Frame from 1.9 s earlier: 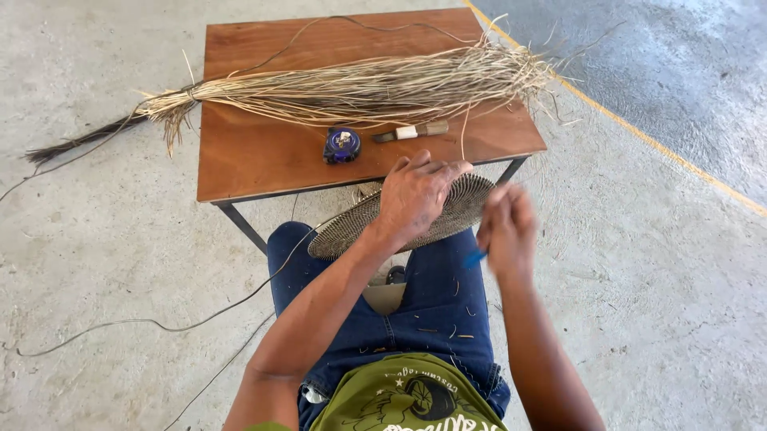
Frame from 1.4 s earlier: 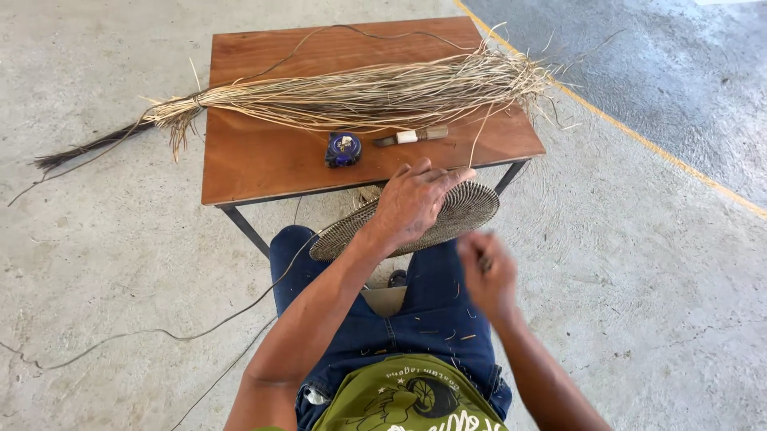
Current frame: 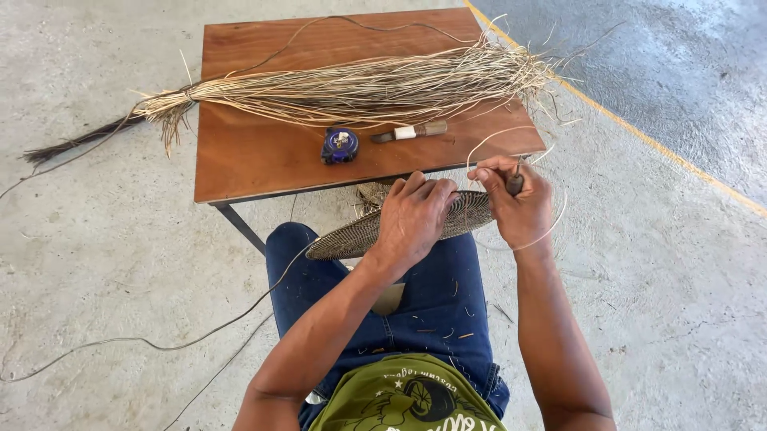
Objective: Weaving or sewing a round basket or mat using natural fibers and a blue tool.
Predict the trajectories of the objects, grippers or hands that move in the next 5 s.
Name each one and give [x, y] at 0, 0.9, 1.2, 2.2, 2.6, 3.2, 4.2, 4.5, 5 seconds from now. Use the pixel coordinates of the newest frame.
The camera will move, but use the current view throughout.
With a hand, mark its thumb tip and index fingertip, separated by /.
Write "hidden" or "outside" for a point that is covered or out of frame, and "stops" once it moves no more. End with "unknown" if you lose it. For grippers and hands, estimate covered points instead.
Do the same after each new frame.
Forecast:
blue-handled awl: [514, 184] [509, 184] [553, 218] [501, 191] [559, 248] [495, 212] [525, 227] [494, 222] [479, 195]
pale weaving fiber strand: [503, 132] [502, 132] [515, 141] [504, 137] [474, 124] [477, 131] [576, 231] [509, 191] [513, 145]
left hand: [459, 198]/[452, 189] [457, 201]/[457, 185] [455, 187]/[453, 175] [450, 176]/[472, 157] [454, 169]/[472, 151] [455, 176]/[473, 158] [457, 178]/[471, 160] [459, 173]/[452, 165] [453, 174]/[448, 165]
right hand: [477, 170]/[476, 172] [474, 179]/[474, 165] [537, 185]/[560, 169] [479, 171]/[486, 163] [526, 227]/[530, 219] [479, 188]/[482, 182] [495, 193]/[499, 187] [473, 202]/[476, 191] [463, 177]/[468, 170]

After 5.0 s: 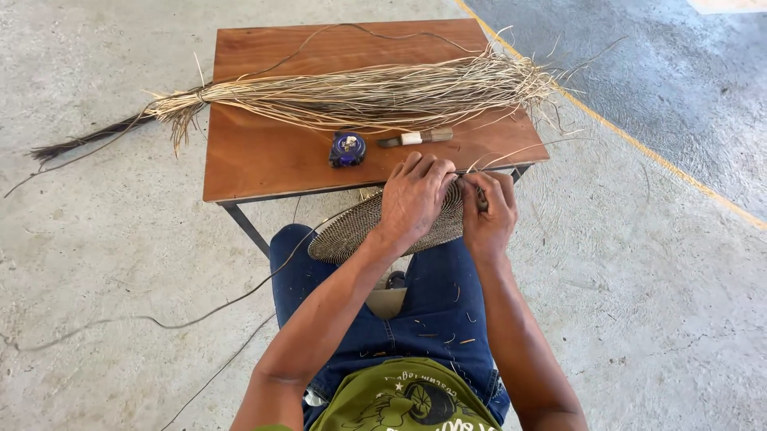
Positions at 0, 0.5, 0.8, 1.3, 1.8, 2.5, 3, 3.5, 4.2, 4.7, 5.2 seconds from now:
blue-handled awl: [481, 201] [742, 406] [526, 207] [512, 189] [509, 194] [565, 223] [503, 206] [508, 177] [591, 289] [485, 210] [452, 337]
pale weaving fiber strand: [515, 152] [570, 282] [436, 240] [502, 139] [556, 242] [512, 134] [546, 194] [494, 135] [477, 131] [541, 205] [553, 229]
left hand: [456, 180]/[450, 171] [457, 175]/[448, 169] [458, 191]/[450, 185] [458, 204]/[453, 191] [459, 207]/[454, 195] [460, 188]/[457, 179] [463, 196]/[463, 184] [457, 189]/[475, 172] [459, 176]/[473, 161] [458, 185]/[476, 166] [464, 181]/[475, 165]
right hand: [465, 183]/[470, 176] [600, 307]/[609, 284] [503, 189]/[505, 168] [478, 178]/[479, 177] [477, 187]/[477, 179] [552, 203]/[563, 199] [485, 185]/[489, 183] [479, 172]/[483, 167] [574, 249]/[578, 236] [472, 191]/[471, 183] [436, 273]/[454, 237]

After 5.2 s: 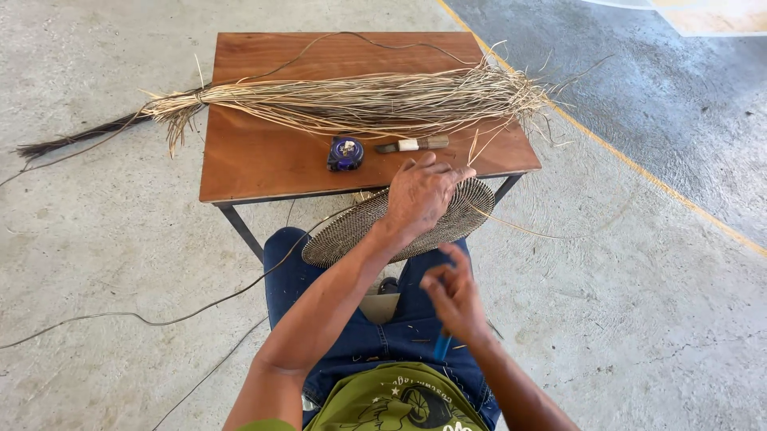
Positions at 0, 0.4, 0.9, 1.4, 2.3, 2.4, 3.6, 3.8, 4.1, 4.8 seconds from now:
blue-handled awl: [445, 339] [427, 342] [485, 205] [512, 219] [491, 227] [492, 221] [509, 241] [711, 374] [506, 193] [514, 202]
pale weaving fiber strand: [545, 235] [563, 236] [510, 229] [485, 150] [500, 205] [505, 208] [477, 204] [572, 286] [438, 234] [557, 202]
left hand: [460, 185]/[471, 171] [459, 185]/[471, 170] [458, 188]/[471, 170] [457, 189]/[473, 171] [463, 188]/[461, 176] [463, 189]/[461, 180] [451, 190]/[468, 171] [454, 190]/[470, 172] [458, 217]/[470, 198] [449, 218]/[451, 202]
right hand: [431, 275]/[448, 241] [409, 333]/[405, 330] [467, 189]/[477, 177] [486, 196]/[487, 194] [483, 205]/[488, 193] [474, 199]/[478, 189] [503, 234]/[508, 229] [561, 278]/[564, 272] [487, 183]/[485, 163] [483, 189]/[482, 187]

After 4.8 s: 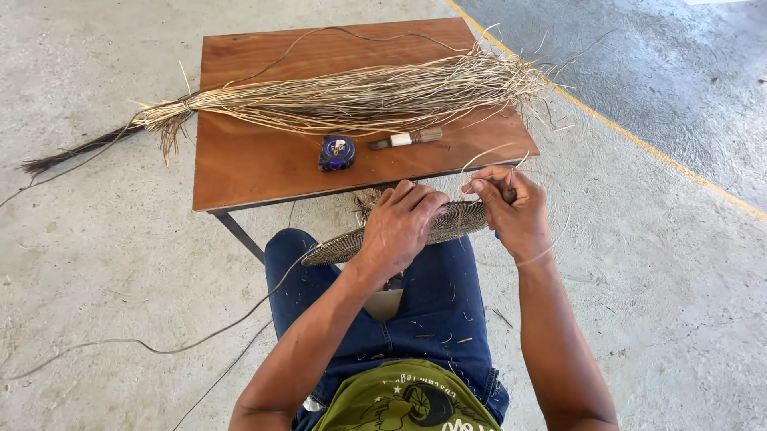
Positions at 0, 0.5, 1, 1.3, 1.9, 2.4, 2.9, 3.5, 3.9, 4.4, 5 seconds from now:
round woven mat: [397, 233] [398, 234] [397, 236] [395, 238] [395, 240] [396, 242] [390, 241] [392, 237] [388, 244] stops
blue-handled awl: [508, 194] [506, 199] [499, 203] [501, 206] [500, 215] [505, 243] [496, 246] [499, 256] [502, 263] [505, 271] [509, 242]
pale weaving fiber strand: [551, 192] [558, 229] [553, 235] [543, 265] [553, 233] [511, 226] [528, 232] [483, 297] [501, 259] [494, 291] [511, 274]
left hand: [442, 215]/[443, 199] [444, 219]/[443, 203] [446, 222]/[445, 208] [447, 229]/[446, 213] [446, 229]/[444, 217] [438, 234]/[429, 215] [404, 236]/[400, 224] [390, 218]/[401, 213] [409, 248]/[411, 232] [425, 271]/[424, 252] [423, 240]/[434, 234]
right hand: [475, 183]/[475, 181] [474, 188]/[474, 186] [469, 195]/[468, 185] [467, 206]/[466, 192] [469, 212]/[471, 190] [483, 226]/[483, 215] [473, 232]/[461, 222] [467, 235]/[438, 221] [473, 248]/[464, 237] [473, 257]/[475, 249] [475, 252]/[462, 242]

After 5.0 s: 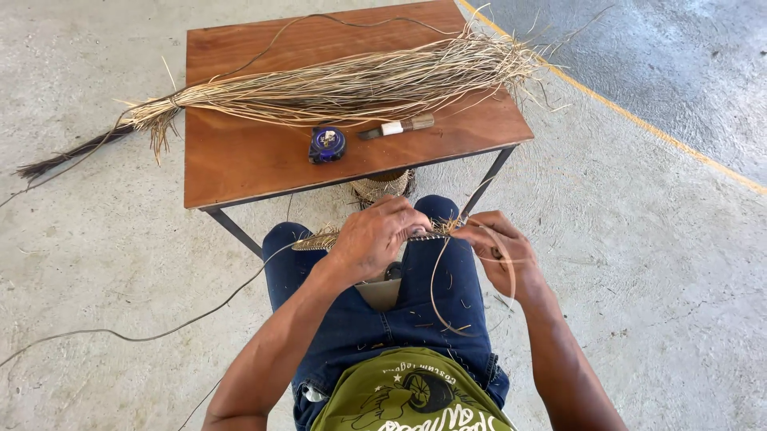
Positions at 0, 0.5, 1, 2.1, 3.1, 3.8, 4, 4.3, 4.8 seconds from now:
round woven mat: [381, 239] [393, 229] [392, 222] [392, 217] [386, 221] [391, 219] [393, 219] [393, 218] [385, 217]
blue-handled awl: [505, 232] [508, 208] [494, 203] [488, 198] [490, 210] [554, 238] [582, 258] [478, 224] [471, 190]
pale weaving fiber strand: [508, 263] [531, 239] [523, 204] [490, 180] [469, 131] [537, 200] [552, 216] [476, 138] [481, 143]
left hand: [418, 232]/[429, 226] [439, 202]/[439, 191] [443, 185]/[438, 179] [440, 175]/[468, 163] [444, 178]/[465, 159] [447, 177]/[469, 163] [448, 172]/[460, 157] [448, 165]/[444, 165] [445, 168]/[440, 165]
right hand: [471, 242]/[457, 233] [477, 196]/[479, 192] [470, 185]/[476, 178] [468, 175]/[479, 169] [476, 187]/[477, 184] [635, 239]/[629, 224] [687, 249]/[697, 230] [471, 206]/[469, 204] [459, 174]/[465, 168]

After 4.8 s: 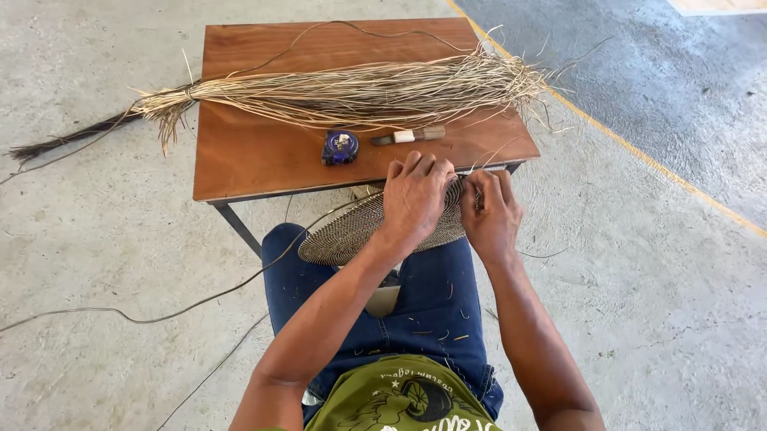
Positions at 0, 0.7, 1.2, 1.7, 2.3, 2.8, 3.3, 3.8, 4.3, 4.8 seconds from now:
blue-handled awl: [478, 200] [575, 264] [506, 193] [521, 193] [511, 194] [509, 221] [489, 264] [506, 199] [508, 173] [504, 223]
pale weaving fiber strand: [491, 156] [509, 202] [477, 176] [535, 216] [532, 207] [523, 201] [515, 165] [533, 166] [482, 134] [496, 150]
left hand: [454, 177]/[449, 174] [458, 178]/[450, 174] [455, 202]/[454, 190] [462, 202]/[455, 195] [458, 201]/[456, 191] [459, 201]/[456, 191] [456, 176]/[459, 166] [463, 186]/[460, 181] [452, 180]/[477, 168] [452, 182]/[476, 167]
right hand: [467, 184]/[474, 178] [579, 246]/[588, 241] [493, 171]/[497, 151] [494, 174]/[491, 171] [482, 180]/[484, 169] [475, 186]/[476, 165] [474, 244]/[475, 235] [488, 178]/[494, 177] [488, 162]/[490, 161] [494, 206]/[494, 203]

